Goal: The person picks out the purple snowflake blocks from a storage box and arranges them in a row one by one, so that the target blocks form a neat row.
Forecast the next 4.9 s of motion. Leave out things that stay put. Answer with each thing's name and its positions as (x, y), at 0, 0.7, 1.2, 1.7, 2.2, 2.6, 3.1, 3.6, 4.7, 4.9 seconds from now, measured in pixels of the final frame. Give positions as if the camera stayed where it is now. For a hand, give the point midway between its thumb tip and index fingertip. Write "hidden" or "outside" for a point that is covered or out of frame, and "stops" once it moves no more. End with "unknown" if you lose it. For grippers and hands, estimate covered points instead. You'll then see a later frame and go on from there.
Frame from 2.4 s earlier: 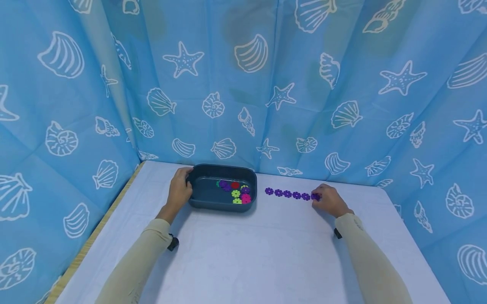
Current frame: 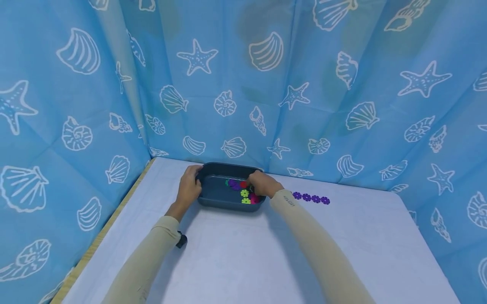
purple snowflake block: hidden hidden (251, 180) (267, 173) (304, 178) (329, 191) (336, 201) stops
right hand: (254, 188) (252, 186) (251, 180) (268, 173) (303, 178) (327, 190) (333, 200) (333, 199) (251, 186) (250, 190)

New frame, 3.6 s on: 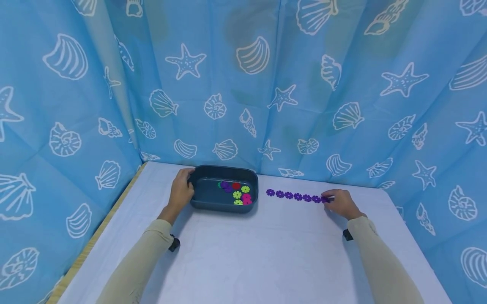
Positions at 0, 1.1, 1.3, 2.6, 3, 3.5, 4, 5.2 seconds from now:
right hand: (323, 198) (243, 187) (242, 191) (243, 194) (242, 192) (241, 194) (240, 192) (232, 193)

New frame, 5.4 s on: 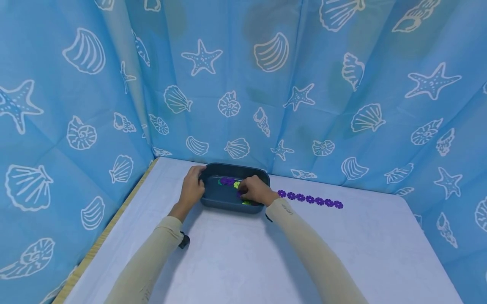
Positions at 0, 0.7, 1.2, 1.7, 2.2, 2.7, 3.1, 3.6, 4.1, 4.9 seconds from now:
purple snowflake block: (242, 191) (242, 191) (241, 192) (239, 185) (267, 175) (313, 181) (338, 194) (349, 205) stops
right hand: (242, 192) (242, 193) (241, 193) (243, 184) (269, 174) (312, 181) (337, 193) (347, 203) (347, 204) (329, 183)

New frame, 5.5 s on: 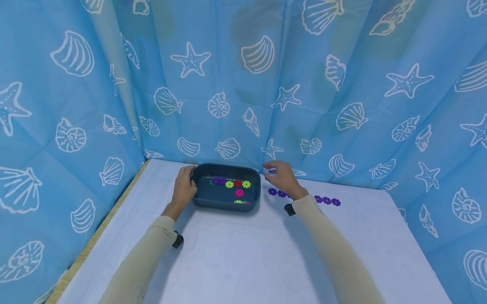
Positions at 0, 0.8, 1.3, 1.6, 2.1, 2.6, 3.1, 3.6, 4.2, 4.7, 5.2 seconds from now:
purple snowflake block: (221, 181) (221, 181) (221, 181) (221, 181) (221, 185) (221, 182) (222, 183) (223, 184) (223, 178) (244, 166) (291, 169)
right hand: (266, 170) (229, 173) (225, 170) (225, 177) (224, 184) (226, 185) (227, 184) (226, 185) (225, 179) (246, 166) (291, 168)

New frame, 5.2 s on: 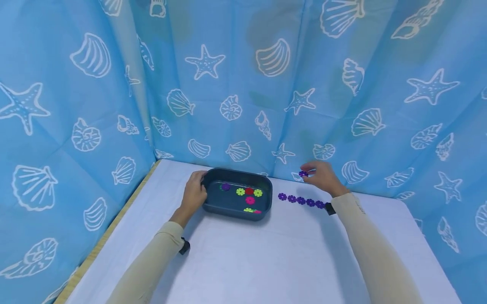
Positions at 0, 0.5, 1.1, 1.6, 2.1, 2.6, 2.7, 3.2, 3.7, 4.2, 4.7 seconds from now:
purple snowflake block: (303, 174) (345, 195) (359, 212) stops
right hand: (303, 173) (342, 193) (355, 210) (354, 209) (336, 184) (272, 158) (261, 159) (235, 173) (231, 183) (231, 188) (230, 188)

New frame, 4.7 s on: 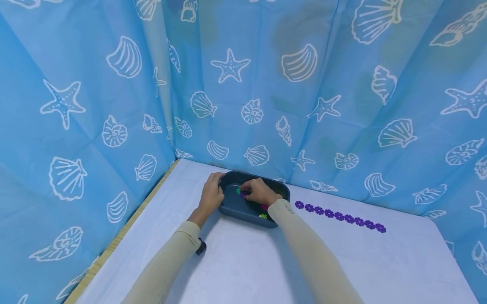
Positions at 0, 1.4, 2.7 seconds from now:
purple snowflake block: (245, 193) (251, 184) (376, 205)
right hand: (246, 192) (251, 186) (369, 204)

